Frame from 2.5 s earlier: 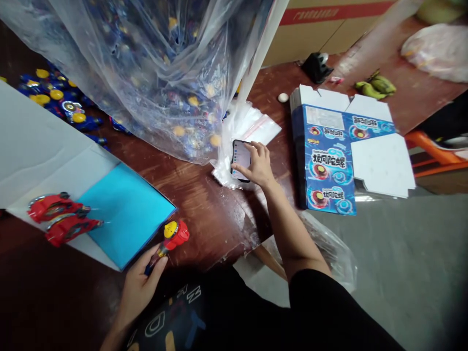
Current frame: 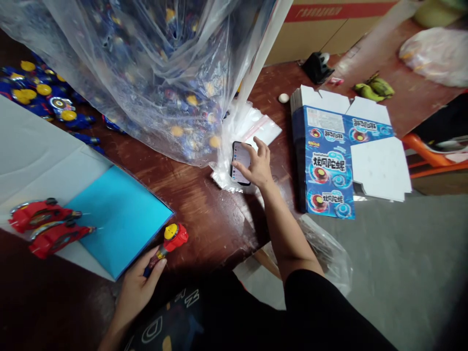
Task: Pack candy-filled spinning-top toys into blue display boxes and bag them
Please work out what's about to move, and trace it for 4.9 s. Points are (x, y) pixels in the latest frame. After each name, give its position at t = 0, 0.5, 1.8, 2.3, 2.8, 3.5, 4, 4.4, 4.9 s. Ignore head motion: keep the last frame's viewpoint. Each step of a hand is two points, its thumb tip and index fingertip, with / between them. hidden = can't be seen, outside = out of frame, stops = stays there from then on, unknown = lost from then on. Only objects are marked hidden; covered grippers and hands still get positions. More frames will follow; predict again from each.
red spinning-top toy with candy handle: (173, 237) (162, 265) (78, 260) stops
red spinning top with yellow cap: hidden hidden hidden outside outside (251, 203) (167, 261) outside outside
candy tube with yellow cap: hidden hidden hidden hidden (18, 347) (73, 294) (91, 309) (97, 336) outside
candy tube with yellow cap: hidden hidden hidden hidden outside (61, 287) (22, 331) stops
left hand: (162, 259)/(160, 248) (154, 283)/(159, 274) unknown
right hand: (232, 165)/(240, 146) (162, 289)/(147, 252) unknown

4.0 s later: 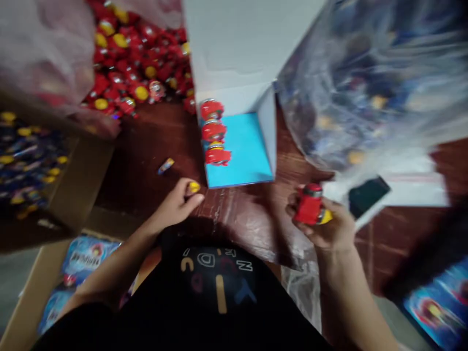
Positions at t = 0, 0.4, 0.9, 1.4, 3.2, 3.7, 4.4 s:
red spinning top with yellow cap: (311, 206) (210, 206) (214, 206) (227, 194) (145, 181) stops
red spinning top with yellow cap: hidden hidden hidden hidden (195, 110) (189, 131) (166, 204)
candy tube with yellow cap: (192, 189) (198, 206) (190, 213) (199, 212) hidden hidden hidden
left hand: (194, 193)/(191, 189) (204, 209)/(206, 207) (196, 213)/(198, 221) (207, 204)/(213, 221) unknown
right hand: (322, 202)/(294, 185) (216, 206)/(208, 194) (231, 224)/(213, 215) (233, 212)/(229, 167) (196, 119)/(194, 104) unknown

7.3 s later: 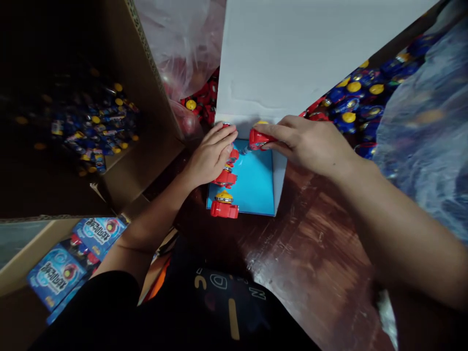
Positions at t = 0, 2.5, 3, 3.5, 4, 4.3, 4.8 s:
red spinning top with yellow cap: (260, 137) (278, 214) stops
red spinning top with yellow cap: hidden (294, 167) (292, 163) (275, 304) (280, 292) (284, 288) (301, 264)
candy tube with yellow cap: hidden (150, 143) (175, 202) (223, 257) (232, 262) (230, 258) (235, 242)
left hand: (230, 147)/(241, 133) (148, 153)/(137, 138) (176, 205)/(175, 198) (234, 272)/(233, 266) (239, 276)/(235, 253) (244, 276)/(237, 265) (253, 262)/(248, 241)

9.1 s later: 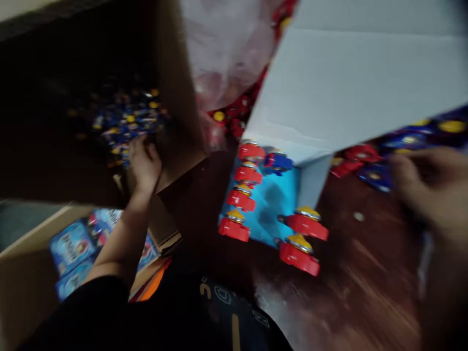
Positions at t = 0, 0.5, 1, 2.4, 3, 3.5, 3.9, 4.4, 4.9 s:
blue spinning top: hidden hidden hidden hidden hidden hidden hidden (315, 295) (282, 281)
candy tube with yellow cap: hidden hidden hidden hidden hidden hidden (230, 223) (235, 260) (220, 261)

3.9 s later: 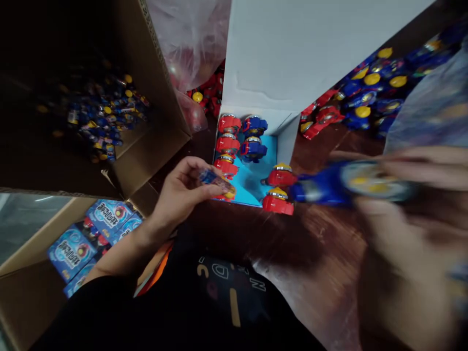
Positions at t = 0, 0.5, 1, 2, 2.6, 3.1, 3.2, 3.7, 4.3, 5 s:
blue spinning top: hidden (275, 214) (258, 215) (246, 259) (258, 260) (261, 243) (260, 244) (347, 268) (435, 342) outside
candy tube with yellow cap: (216, 183) (223, 210) (211, 214) (209, 240) (215, 229) (216, 229) (215, 229) (207, 223) (238, 233) (235, 230)
left hand: (217, 186)/(202, 171) (227, 220)/(227, 205) (222, 224)/(230, 211) (219, 253)/(215, 246) (217, 241)/(219, 232) (225, 236)/(227, 231) (227, 236)/(226, 234) (217, 229)/(212, 221) (253, 242)/(240, 232) (250, 239)/(239, 227)

